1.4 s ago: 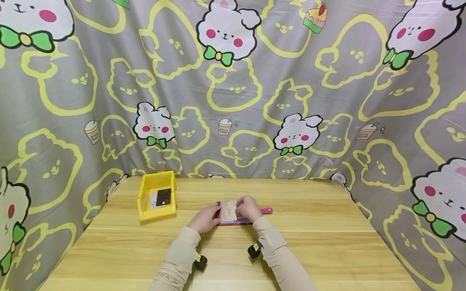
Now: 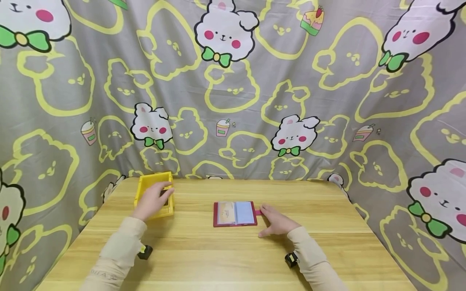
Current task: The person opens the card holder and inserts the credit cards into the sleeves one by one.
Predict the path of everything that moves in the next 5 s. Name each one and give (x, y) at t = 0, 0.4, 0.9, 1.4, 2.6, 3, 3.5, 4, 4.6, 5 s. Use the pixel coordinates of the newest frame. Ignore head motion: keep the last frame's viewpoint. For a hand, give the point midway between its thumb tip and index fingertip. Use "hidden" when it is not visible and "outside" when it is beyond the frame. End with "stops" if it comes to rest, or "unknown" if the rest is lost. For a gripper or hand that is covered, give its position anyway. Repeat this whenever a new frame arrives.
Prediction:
black credit card: (164, 198) (164, 198) (162, 197) (162, 197) (162, 195) (162, 196) (161, 195) (159, 184) (174, 174) (206, 187)
left hand: (172, 187) (160, 185) (154, 186) (154, 186) (154, 185) (155, 185) (157, 186) (150, 179) (167, 173) (199, 186)

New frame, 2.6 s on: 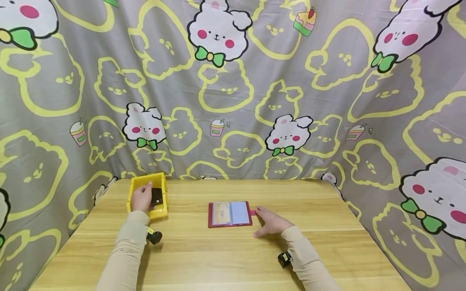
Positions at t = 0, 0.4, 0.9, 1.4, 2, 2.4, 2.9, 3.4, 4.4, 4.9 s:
black credit card: (155, 196) (155, 198) (155, 196) (153, 185) (168, 175) (200, 187) (223, 205) (225, 210) (227, 212) (229, 212)
left hand: (147, 186) (148, 186) (150, 188) (143, 180) (160, 174) (193, 187) (219, 204) (222, 208) stops

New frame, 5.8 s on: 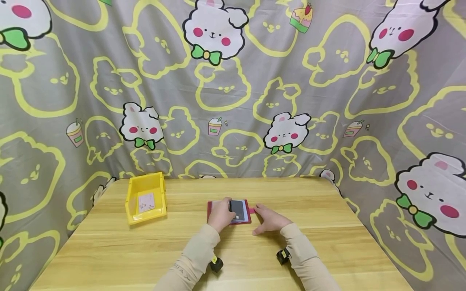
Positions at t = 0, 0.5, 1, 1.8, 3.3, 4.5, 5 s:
black credit card: (236, 210) (237, 211) (239, 210) (235, 205) (221, 211) stops
left hand: (233, 207) (236, 212) (238, 216) (236, 208) (177, 202) (149, 191) (150, 189)

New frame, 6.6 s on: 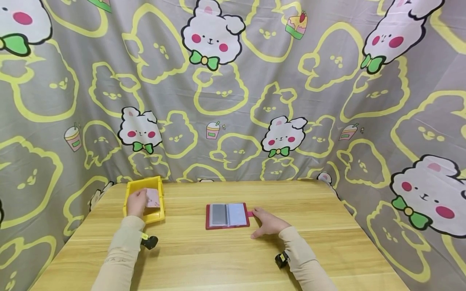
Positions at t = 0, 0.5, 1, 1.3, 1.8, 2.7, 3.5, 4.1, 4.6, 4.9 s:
pink credit card: (151, 198) (145, 185) (163, 181) (184, 187) (218, 200) (231, 208) (246, 201) (247, 200) (246, 203) (242, 205)
left hand: (143, 190) (131, 178) (150, 174) (173, 179) (210, 193) (221, 202) (201, 205) (214, 216) stops

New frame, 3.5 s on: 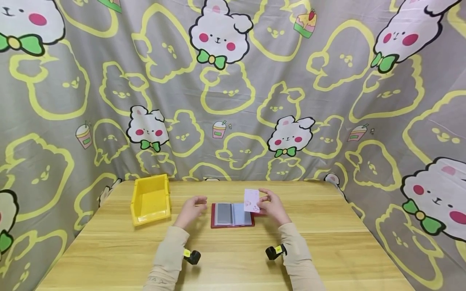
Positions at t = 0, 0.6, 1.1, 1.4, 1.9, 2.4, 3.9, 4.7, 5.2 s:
pink credit card: (252, 200) (253, 200) (251, 203) (247, 205) (239, 210) (239, 211) (238, 211) (235, 212) (233, 213)
left hand: (206, 204) (219, 215) stops
right hand: (259, 198) (260, 198) (258, 200) (254, 202) (245, 207) (245, 209) (246, 210) (242, 212) (240, 212)

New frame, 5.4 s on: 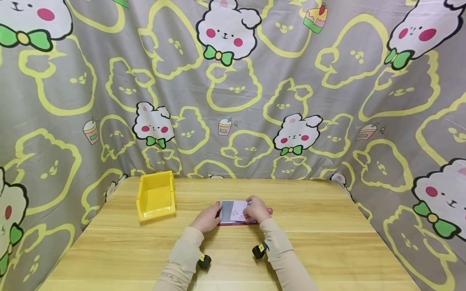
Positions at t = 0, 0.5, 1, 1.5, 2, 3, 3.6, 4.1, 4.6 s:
left hand: (222, 212) (222, 212) (222, 212) (222, 212) (219, 208) (213, 209) (217, 207) (218, 205) (220, 199)
right hand: (245, 210) (244, 209) (239, 208) (237, 205) (241, 202) (271, 211) (271, 214) (270, 215) (265, 215)

